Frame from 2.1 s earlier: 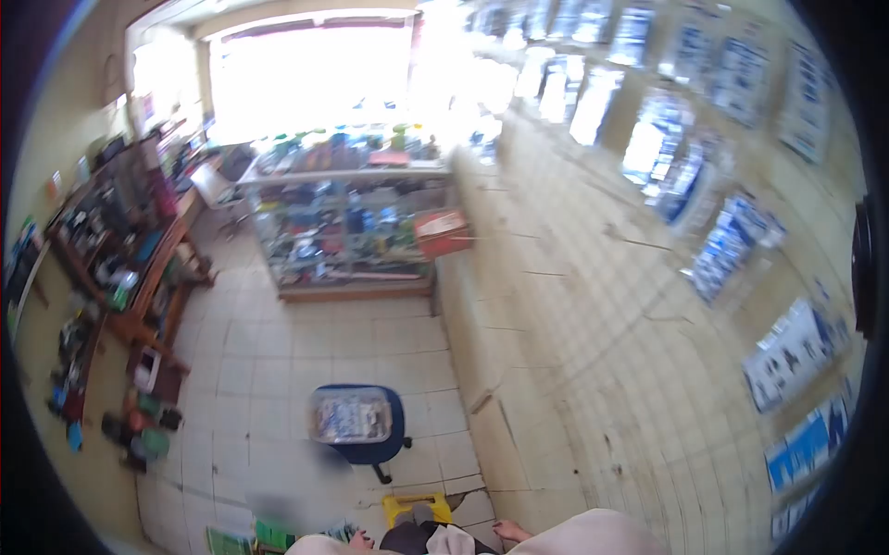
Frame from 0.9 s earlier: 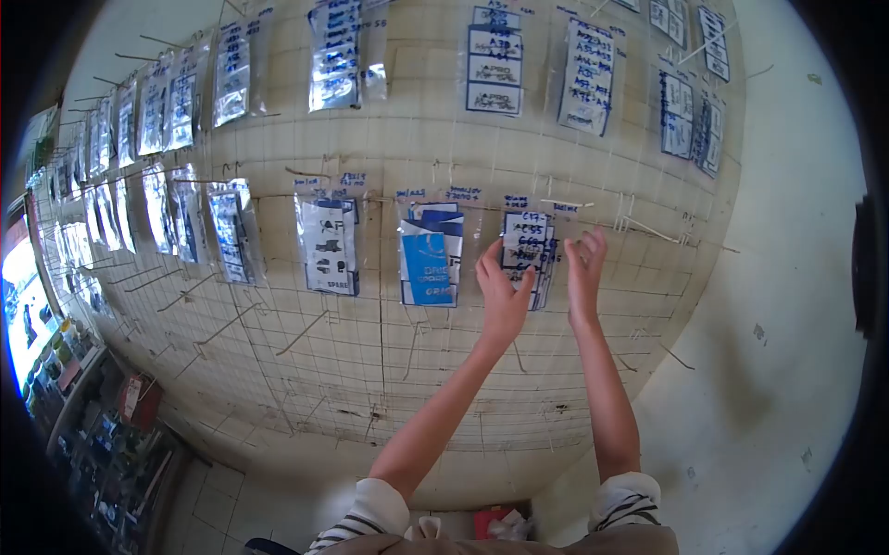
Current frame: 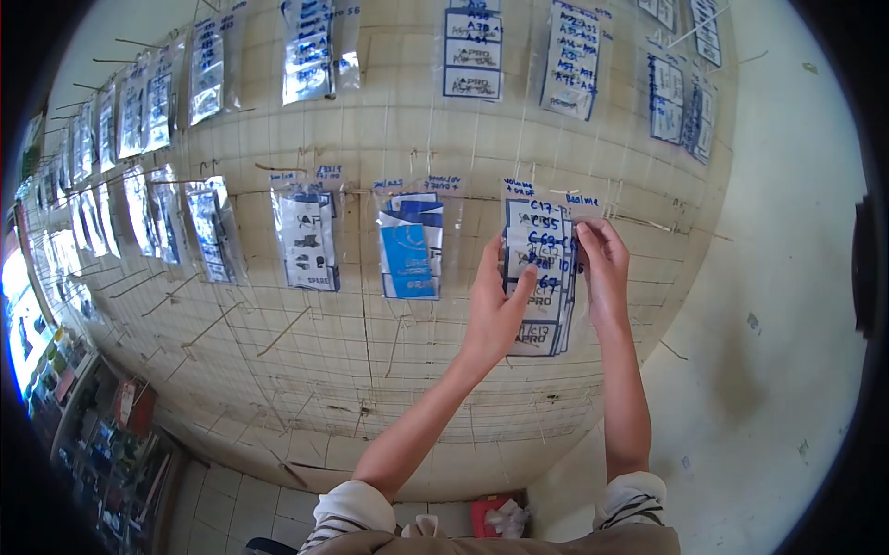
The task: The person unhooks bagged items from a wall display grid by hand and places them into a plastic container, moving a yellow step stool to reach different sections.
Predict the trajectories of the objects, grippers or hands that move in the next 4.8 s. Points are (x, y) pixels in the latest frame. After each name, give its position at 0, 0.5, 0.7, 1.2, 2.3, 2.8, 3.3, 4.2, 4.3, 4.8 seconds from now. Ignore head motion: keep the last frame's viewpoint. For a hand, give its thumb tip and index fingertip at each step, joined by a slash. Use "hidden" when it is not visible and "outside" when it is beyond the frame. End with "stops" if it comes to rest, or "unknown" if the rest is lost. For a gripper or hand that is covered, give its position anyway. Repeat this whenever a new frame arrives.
clear parts bag with white cards, marked C17 C55: (542, 273) (560, 280) (553, 282) (551, 278) (154, 481) outside outside outside stops
left hand: (532, 267)/(509, 233) (559, 268)/(530, 220) (553, 271)/(523, 222) (548, 276)/(516, 220) (142, 486)/(130, 490) outside outside outside outside outside
right hand: (583, 225)/(577, 222) (617, 220)/(605, 214) (592, 178)/(574, 182) (556, 183)/(555, 182) (199, 494)/(185, 455) outside/(228, 552) outside (287, 549)/(282, 547) (317, 539)/(316, 537) (404, 511)/(405, 508)

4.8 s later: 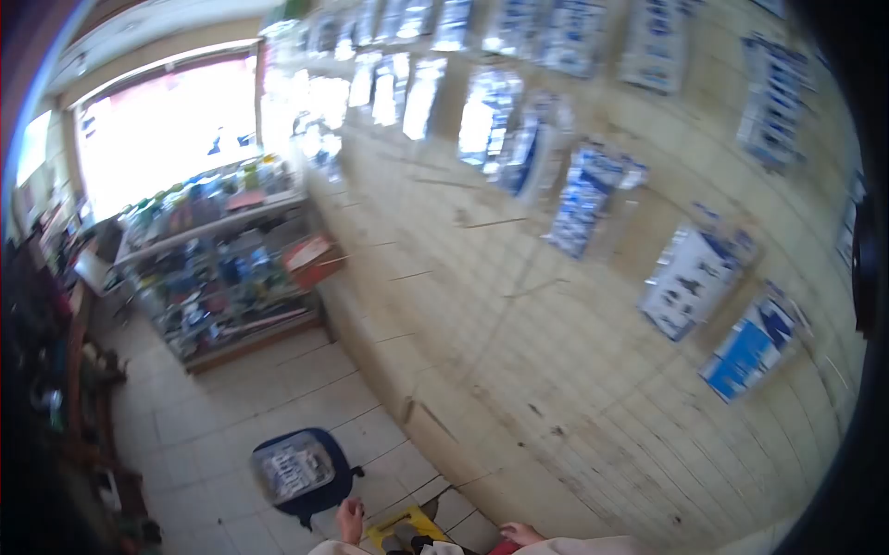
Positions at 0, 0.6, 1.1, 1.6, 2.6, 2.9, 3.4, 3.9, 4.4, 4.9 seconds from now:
clear parts bag with bright blue card: (753, 347) (753, 347) (746, 358) (750, 360) (757, 361) (758, 362) (755, 385) (754, 389) (766, 402) (572, 426)
left hand: (360, 505)/(360, 501) (757, 385)/(762, 361) (761, 341)/(759, 293) (769, 334)/(765, 282) (771, 324)/(785, 298) (772, 325)/(786, 300) (783, 360)/(806, 331) (784, 357)/(806, 324) (785, 378)/(811, 342) (568, 410)/(561, 333)
right hand: (501, 529)/(500, 526) (783, 425)/(802, 397) (786, 354)/(801, 345) (798, 343)/(798, 333) (808, 332)/(810, 322) (809, 336)/(811, 327) (807, 340)/(813, 323) (811, 340)/(808, 333) (815, 355)/(824, 351) (593, 458)/(652, 380)

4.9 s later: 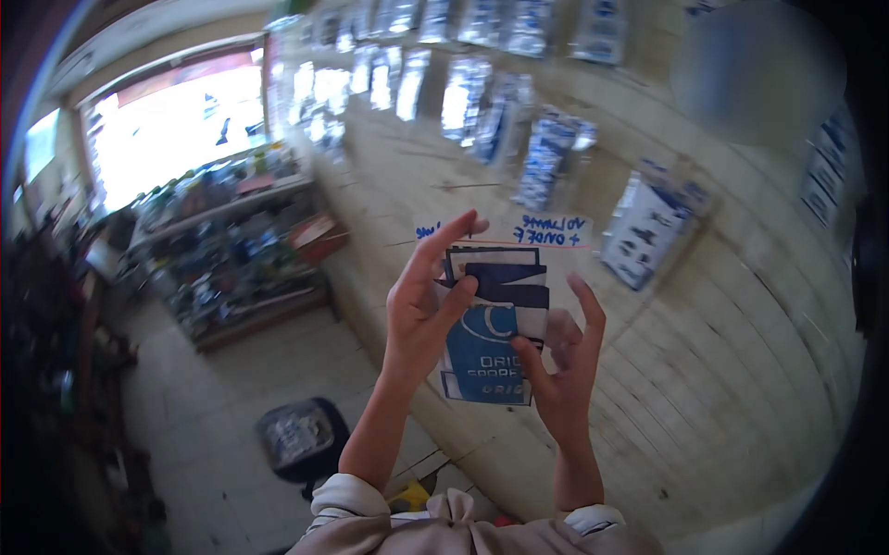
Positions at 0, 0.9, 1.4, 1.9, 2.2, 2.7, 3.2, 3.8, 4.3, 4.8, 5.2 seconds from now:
clear parts bag with bright blue card: (497, 316) (310, 459) (294, 436) stops
left hand: (478, 284)/(464, 220) (313, 477)/(289, 471) (296, 453)/(283, 441) (291, 451)/(279, 441) (336, 496)/(322, 487) (370, 441)/(369, 431) (609, 238)/(601, 195) (616, 234)/(612, 220) (618, 221)/(616, 210) (622, 214)/(621, 199) (609, 202)/(605, 177)
right hand: (516, 345)/(568, 281) (334, 463)/(328, 445) (310, 438)/(303, 425) (313, 435)/(305, 424) (376, 456)/(374, 451) (448, 438)/(444, 429) (659, 260)/(695, 246) (656, 244)/(675, 234) (679, 218)/(685, 215) (681, 209)/(698, 187) (690, 187)/(699, 171)

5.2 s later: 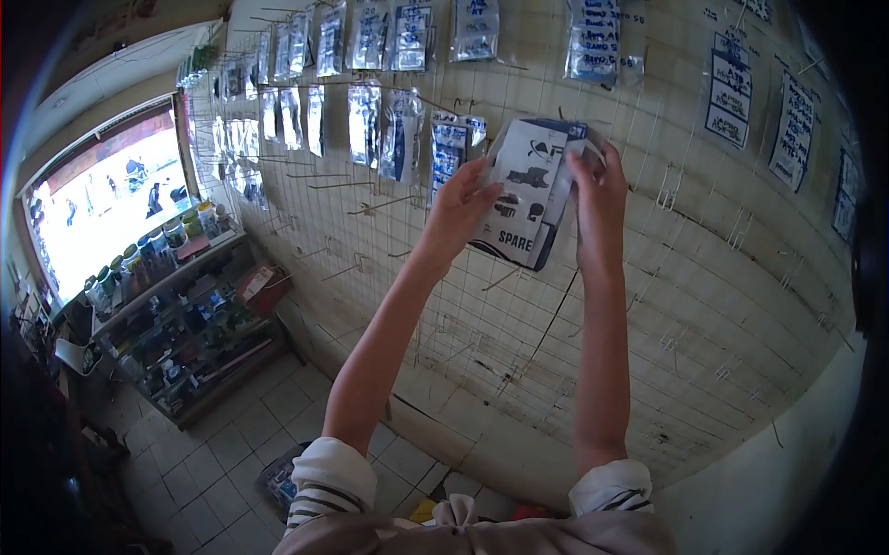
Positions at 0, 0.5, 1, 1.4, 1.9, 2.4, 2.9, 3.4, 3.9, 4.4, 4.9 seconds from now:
clear parts bag with white SPARE card: (529, 191) (525, 208) (525, 210) (330, 249) (261, 442) (312, 494) (288, 485) (295, 480) (292, 481) (292, 481) hidden
right hand: (572, 152)/(582, 133) (554, 110)/(556, 135) (544, 120)/(551, 114) (361, 233)/(400, 160) (287, 458)/(283, 441) (331, 496)/(324, 482) (298, 484)/(295, 466) (307, 486)/(299, 469) (396, 487)/(397, 484) (346, 356)/(339, 349) (463, 143)/(499, 137)

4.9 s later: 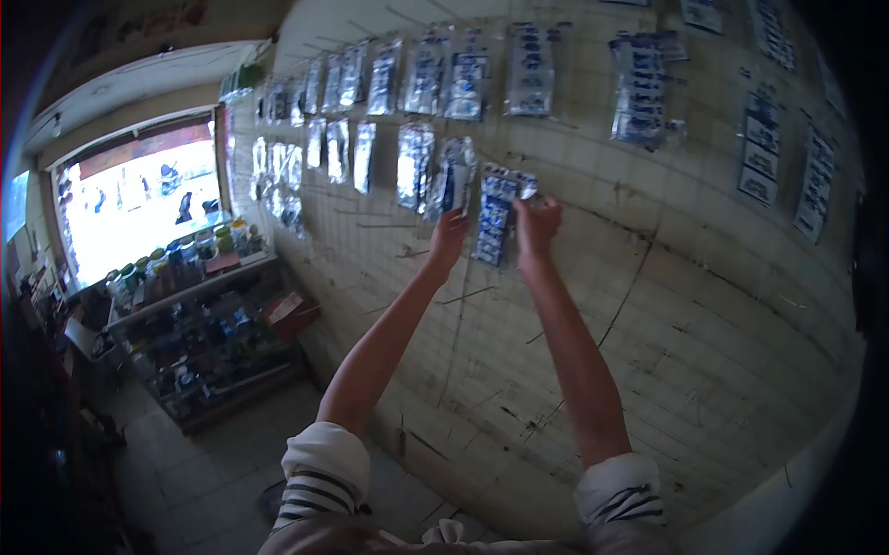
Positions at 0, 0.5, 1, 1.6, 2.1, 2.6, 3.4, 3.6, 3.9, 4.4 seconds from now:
clear parts bag with blue-white cards, marked Realme: (500, 215) (496, 210) (477, 212) (448, 211) (452, 205) (452, 209) (244, 407) (252, 461) (302, 507) (302, 504)
left hand: (469, 224)/(463, 213) (475, 226)/(461, 217) (450, 201)/(461, 213) (411, 193)/(424, 206) (430, 195)/(430, 212) (425, 200)/(431, 223) (222, 436)/(213, 431) (249, 494)/(227, 485) (303, 528)/(292, 519) (306, 521)/(295, 512)
right hand: (515, 198)/(549, 194) (508, 184)/(516, 188) (531, 173)/(513, 178) (502, 170)/(500, 157) (499, 166)/(494, 155) (489, 161)/(483, 144) (258, 425)/(254, 381) (268, 469)/(256, 446) (315, 509)/(304, 498) (314, 505)/(303, 496)

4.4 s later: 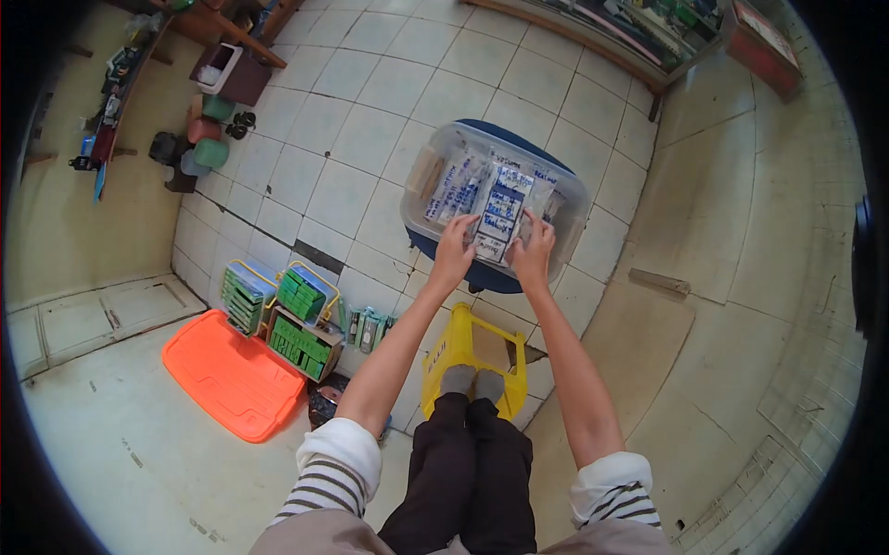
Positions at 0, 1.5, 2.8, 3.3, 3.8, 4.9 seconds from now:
yellow plastic step stool: (474, 369) (474, 369) (474, 369) (474, 369) (474, 369) (452, 447)
left hand: (474, 247)/(479, 216) (358, 471)/(342, 455) (285, 278)/(284, 277) (369, 344)/(372, 347) (485, 383)/(495, 377) (463, 443)/(481, 426)
right hand: (519, 242)/(527, 212) (505, 416)/(506, 409) (347, 180)/(353, 181) (282, 255)/(283, 248) (397, 432)/(400, 429) (399, 500)/(404, 487)

